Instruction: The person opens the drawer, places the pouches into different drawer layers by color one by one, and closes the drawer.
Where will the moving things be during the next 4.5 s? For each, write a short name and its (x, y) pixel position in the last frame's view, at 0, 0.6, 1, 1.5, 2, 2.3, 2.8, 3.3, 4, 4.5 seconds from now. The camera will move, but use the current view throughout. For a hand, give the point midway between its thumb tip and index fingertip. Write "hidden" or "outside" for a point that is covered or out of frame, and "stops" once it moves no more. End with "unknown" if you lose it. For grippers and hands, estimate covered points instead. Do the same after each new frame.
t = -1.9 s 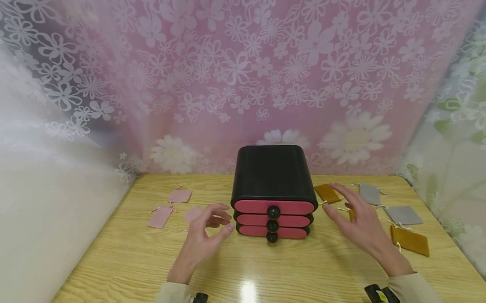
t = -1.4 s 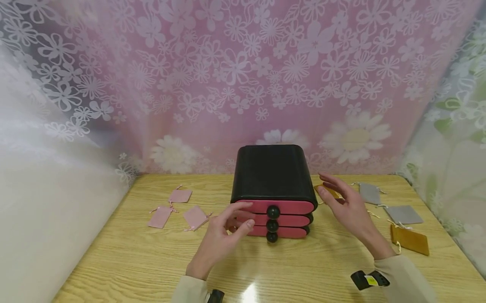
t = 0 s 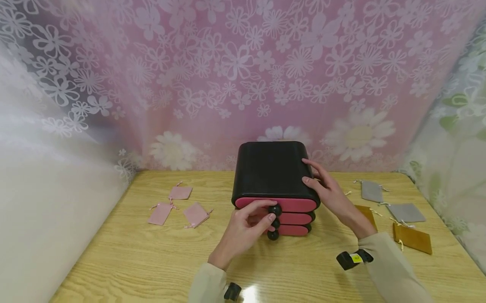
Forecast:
pink drawer with black knob: (275, 204) (276, 206) (276, 209) (276, 210) (276, 211) (277, 212) (276, 214) (277, 220) stops
left hand: (280, 210) (281, 214) (281, 219) (282, 223) (282, 227) (281, 228) (281, 233) (281, 239) (281, 244) (282, 244)

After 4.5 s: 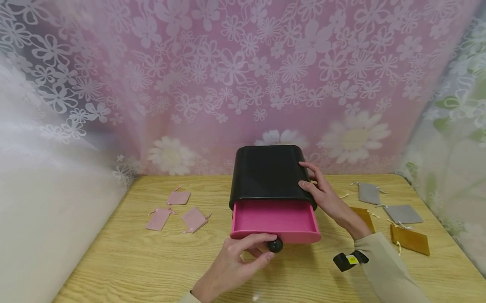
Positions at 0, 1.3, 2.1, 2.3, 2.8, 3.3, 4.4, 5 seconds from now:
left hand: (279, 247) (237, 233) (218, 217) (215, 214) (210, 209) (203, 214) (203, 222) (202, 223)

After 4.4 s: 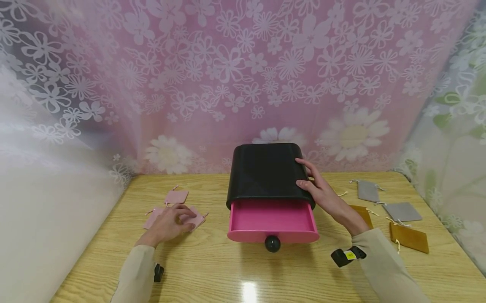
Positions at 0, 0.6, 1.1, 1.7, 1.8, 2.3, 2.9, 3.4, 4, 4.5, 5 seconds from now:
pink drawstring pouch: (193, 218) (193, 218) (194, 219) (193, 219) (193, 218) (192, 212) (193, 203) (198, 198) (217, 195) (245, 209) (259, 220)
left hand: (200, 222) (200, 223) (199, 221) (197, 219) (197, 218) (196, 213) (197, 204) (200, 201) (216, 199) (244, 212) (257, 219)

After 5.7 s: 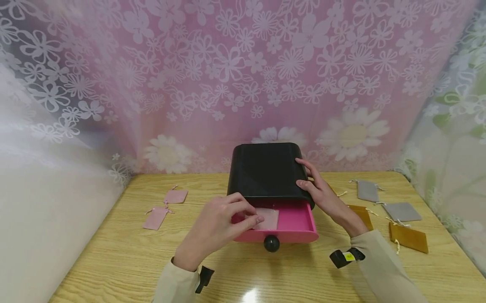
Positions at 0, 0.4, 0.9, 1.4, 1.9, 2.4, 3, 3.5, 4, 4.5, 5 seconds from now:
left hand: (264, 220) (251, 211) (230, 200) (221, 197) (211, 193) (199, 192) (190, 191) (186, 192) (187, 199) stops

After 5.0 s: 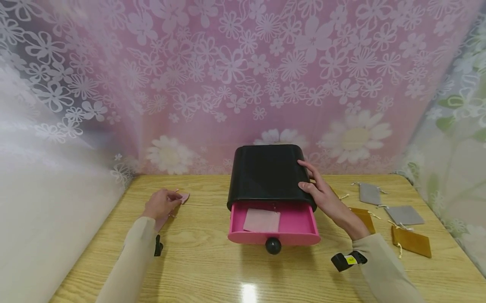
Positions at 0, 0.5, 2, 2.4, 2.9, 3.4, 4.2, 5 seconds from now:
pink drawstring pouch: (181, 198) (182, 198) (186, 178) (190, 174) (195, 172) (207, 174) (236, 197) (258, 216)
left hand: (188, 200) (188, 199) (193, 181) (196, 178) (201, 176) (212, 180) (239, 204) (259, 220)

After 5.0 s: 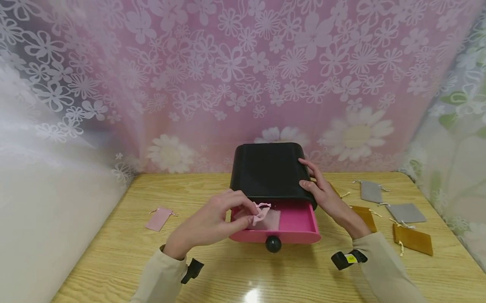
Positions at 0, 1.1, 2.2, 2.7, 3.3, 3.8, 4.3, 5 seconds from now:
pink drawstring pouch: (258, 215) (270, 220) stops
left hand: (259, 219) (262, 211) (219, 201) (210, 202) (198, 208) (184, 213) (170, 220) (166, 220)

